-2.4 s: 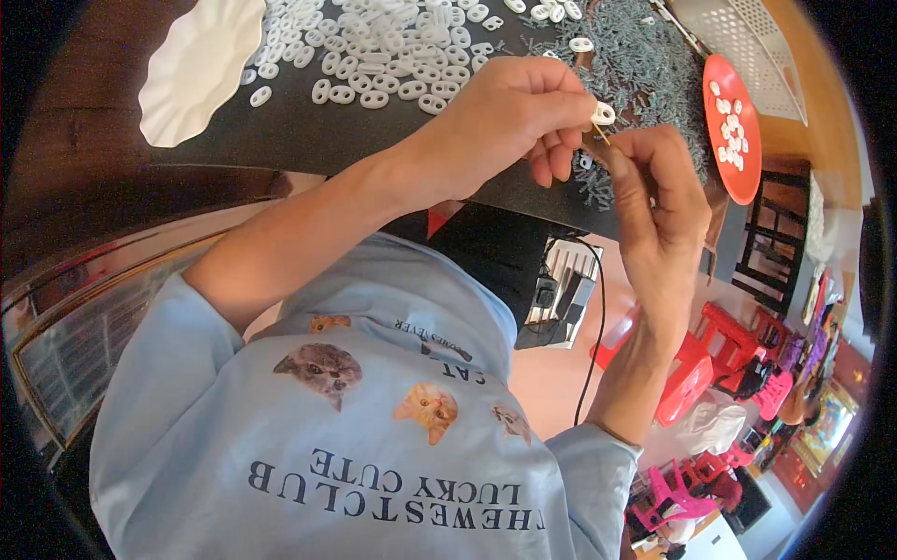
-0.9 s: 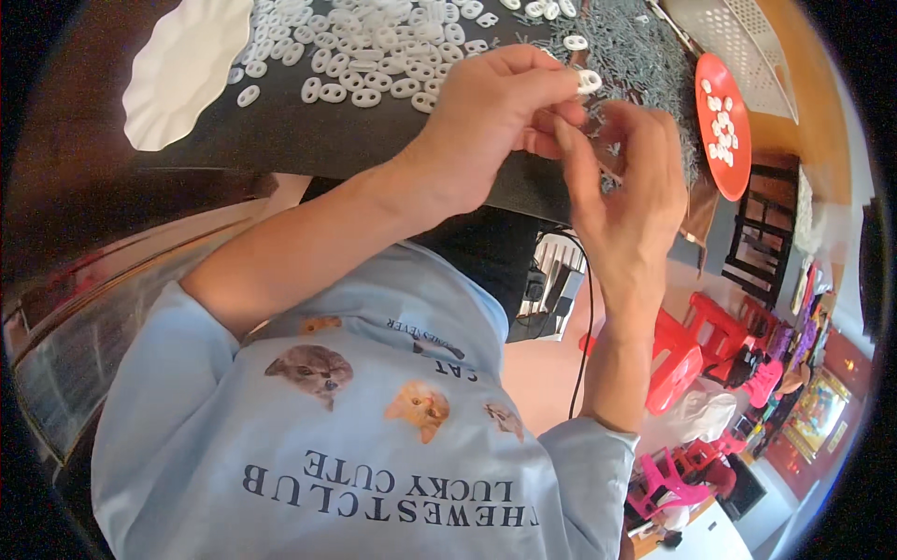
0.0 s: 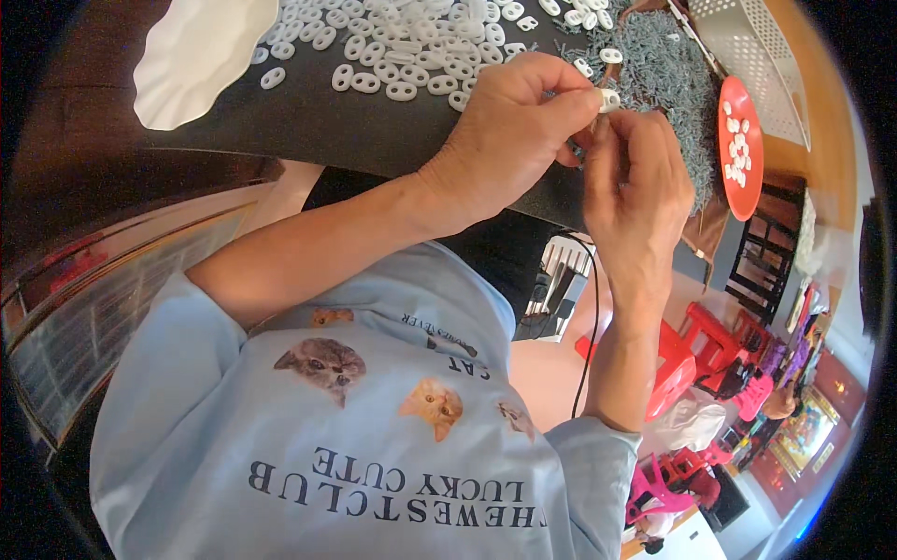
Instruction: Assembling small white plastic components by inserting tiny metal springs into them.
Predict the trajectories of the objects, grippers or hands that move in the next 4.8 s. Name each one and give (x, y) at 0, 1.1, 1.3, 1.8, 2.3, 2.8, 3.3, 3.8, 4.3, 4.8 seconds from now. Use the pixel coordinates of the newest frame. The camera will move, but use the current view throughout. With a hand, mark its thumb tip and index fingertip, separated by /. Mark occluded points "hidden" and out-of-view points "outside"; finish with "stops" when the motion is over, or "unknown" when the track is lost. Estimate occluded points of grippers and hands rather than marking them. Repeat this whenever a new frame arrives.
white two-hole plastic insert: (607, 99) (526, 130) (542, 122) (542, 119) (540, 120) (522, 107) (537, 107) (508, 140) (523, 123) (513, 107)
left hand: (598, 99)/(600, 108) (510, 122)/(505, 144) (527, 111)/(527, 139) (533, 114)/(525, 137) (528, 121)/(512, 142) (515, 110)/(492, 113) (526, 127)/(522, 128) (493, 156)/(497, 150) (508, 131)/(503, 147) (499, 121)/(499, 141)
right hand: (605, 133)/(613, 127) (651, 108)/(654, 104) (606, 134)/(607, 129) (607, 91)/(607, 88) (539, 27)/(542, 18) (555, 38)/(564, 54) (551, 102)/(556, 110) (527, 141)/(533, 136) (564, 35)/(553, 22) (576, 54)/(580, 53)

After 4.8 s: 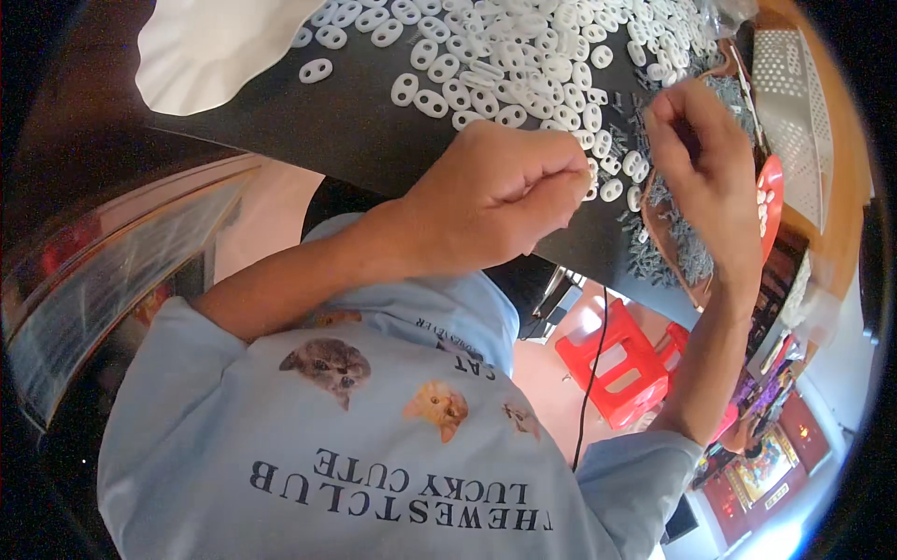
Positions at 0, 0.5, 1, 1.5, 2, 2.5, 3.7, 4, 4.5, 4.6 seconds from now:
white two-hole plastic insert: (590, 176) (599, 197) (601, 218) (600, 223) (596, 229) (595, 224) (585, 235) (583, 231) (585, 227) (585, 224)
tiny metal spring: hidden (628, 226) (620, 224) (611, 222) (608, 225) (610, 222) (593, 235) (599, 236) (600, 231) (600, 229)
left hand: (574, 189)/(565, 206) (593, 200)/(586, 218) (595, 216)/(582, 235) (590, 222)/(576, 239) (590, 229)/(573, 245) (588, 223)/(577, 242) (579, 232)/(565, 252) (576, 226)/(557, 249) stops
right hand: (658, 125)/(663, 125) (642, 221)/(647, 212) (635, 218)/(627, 218) (625, 214)/(617, 222) (616, 211)/(604, 224) (626, 227)/(609, 236) (608, 237)/(604, 241) (707, 186)/(711, 173) (707, 174)/(713, 158) (710, 167)/(715, 147)

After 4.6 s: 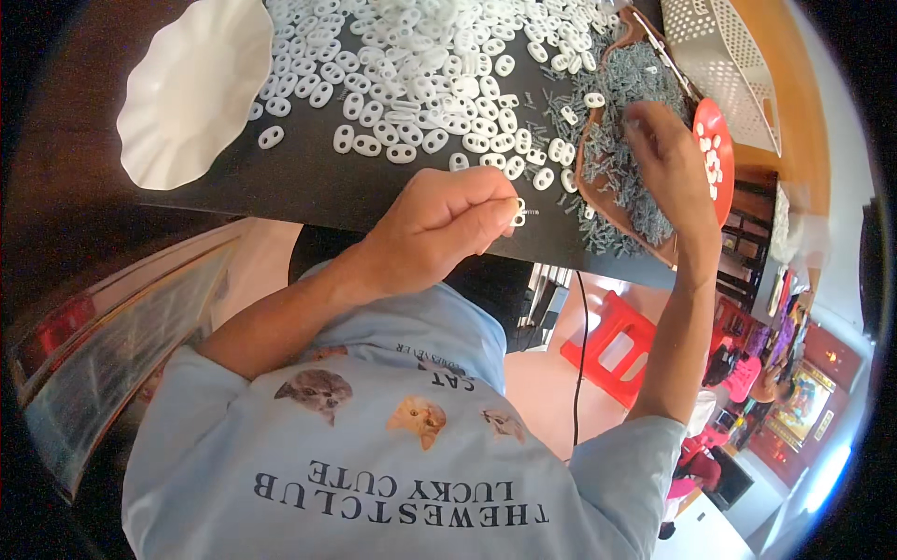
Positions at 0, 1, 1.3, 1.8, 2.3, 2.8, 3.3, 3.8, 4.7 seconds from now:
white two-hole plastic insert: (517, 211) (521, 197) (519, 198) (521, 195) (523, 193) (523, 196) (524, 198) (520, 198) (498, 192)
white oval plastic shell: (503, 64) (503, 64) (503, 64) (503, 64) (503, 64) (503, 64) (503, 64) (509, 75) (530, 181)
tiny metal spring: (531, 211) (534, 195) (533, 197) (533, 193) (535, 191) (535, 193) (536, 194) (534, 194) (511, 189)
left hand: (510, 212)/(499, 234) (507, 202)/(508, 220) (508, 202)/(508, 220) (508, 199)/(513, 217) (510, 197)/(515, 215) unknown
right hand: (637, 133)/(637, 113) (583, 114)/(582, 100) (589, 116)/(586, 101) (585, 118)/(584, 101) (588, 117)/(585, 106) (559, 94)/(561, 76) (533, 81)/(529, 63) (515, 78)/(526, 61) (547, 168)/(534, 181)

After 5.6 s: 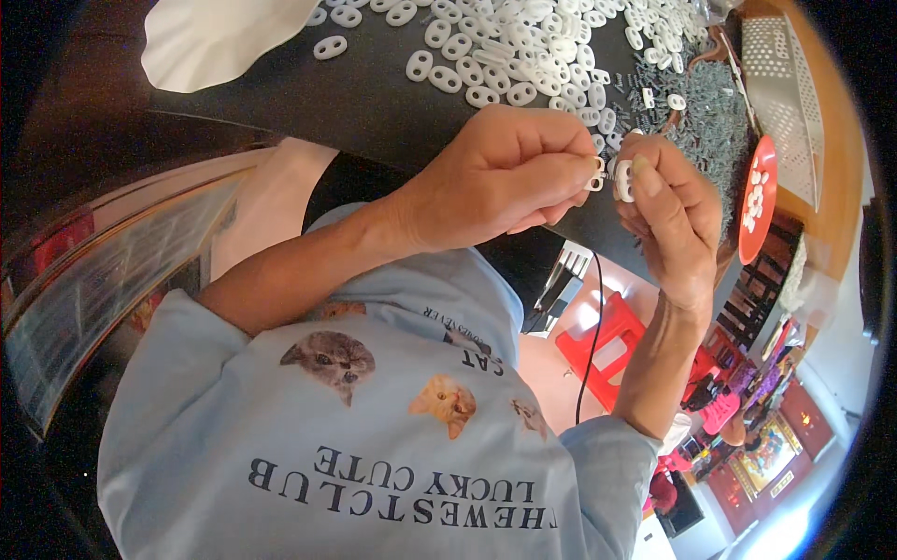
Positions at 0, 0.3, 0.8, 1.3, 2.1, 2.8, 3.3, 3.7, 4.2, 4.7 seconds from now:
white two-hole plastic insert: (596, 174) (596, 174) (598, 173) (600, 176) (603, 181) (607, 192) (599, 198) (602, 198) (605, 197) (597, 207)
white oval plastic shell: (624, 179) (621, 179) (620, 177) (605, 174) (609, 174) (608, 195) (605, 202) (614, 207) (624, 212) (608, 230)
left hand: (590, 170)/(577, 200) (591, 170)/(578, 201) (593, 168)/(583, 199) (597, 175)/(586, 200) (599, 156)/(594, 195) (605, 176)/(593, 198) (597, 179)/(585, 200) (581, 195)/(557, 205) (597, 183)/(583, 198) (597, 191)/(581, 209)
right hand: (638, 168)/(623, 188) (637, 168)/(623, 188) (639, 165)/(623, 185) (628, 159)/(609, 185) (583, 195)/(610, 169) (596, 204)/(613, 173) (573, 205)/(607, 195) (573, 220)/(598, 212) (649, 191)/(618, 197) (624, 203)/(604, 219)

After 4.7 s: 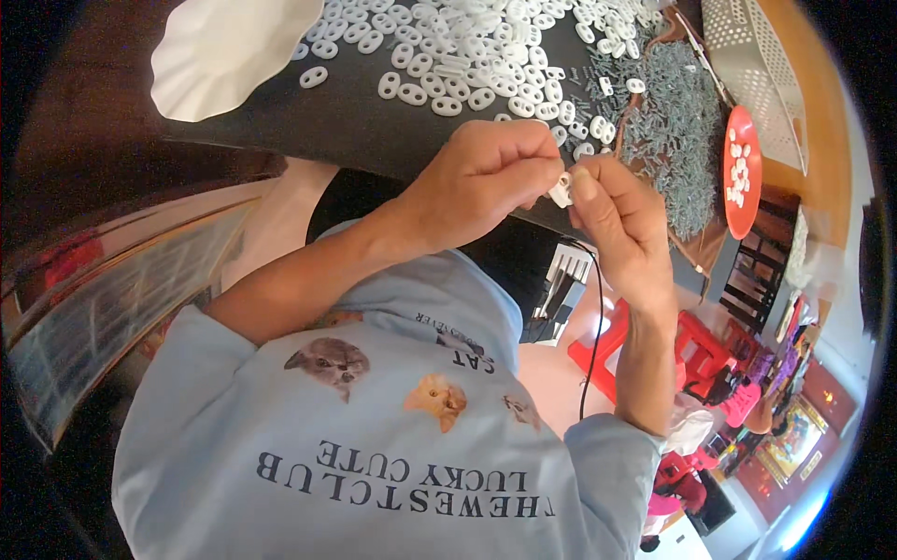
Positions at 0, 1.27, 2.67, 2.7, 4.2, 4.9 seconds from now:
left hand: (556, 170)/(546, 190) (290, 113)/(264, 53) (511, 232)/(548, 149) (507, 241)/(545, 165) (548, 243)/(488, 231) (525, 154)/(536, 150)
right hand: (585, 178)/(572, 198) (777, 499)/(807, 426) (725, 334)/(774, 267) (691, 303)/(733, 245) (570, 50)/(575, 51) (550, 181)/(551, 149)

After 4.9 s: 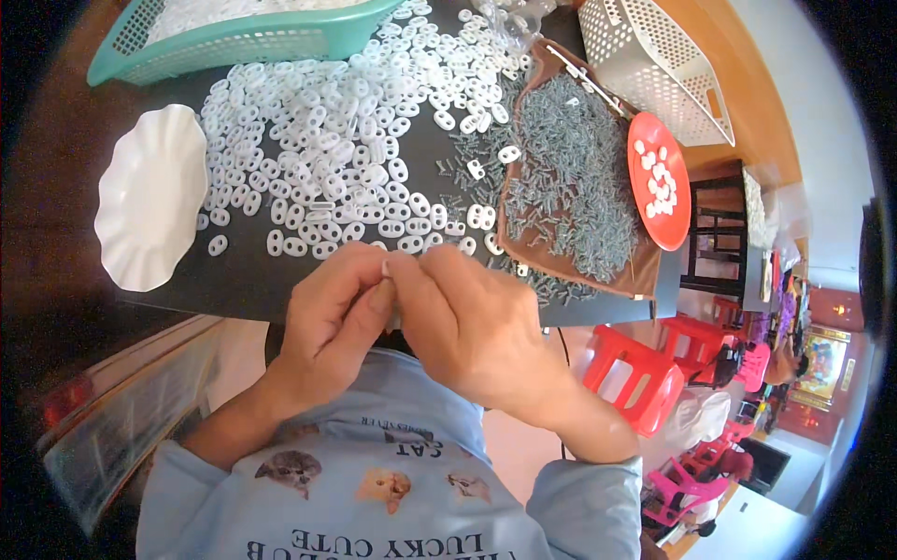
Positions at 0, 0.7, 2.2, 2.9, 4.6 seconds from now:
white two-hole plastic insert: (385, 267) (428, 318) (395, 282) (413, 283) (433, 308)
tiny metal spring: hidden hidden hidden (448, 267) (448, 301)
left hand: (386, 288)/(399, 276) (415, 329)/(415, 326) (377, 280)/(413, 268) (398, 274)/(427, 276) (425, 313)/(421, 322)
right hand: (420, 300)/(406, 276) (472, 294)/(467, 285) (454, 252)/(458, 243) (472, 275)/(470, 269) (464, 300)/(466, 299)

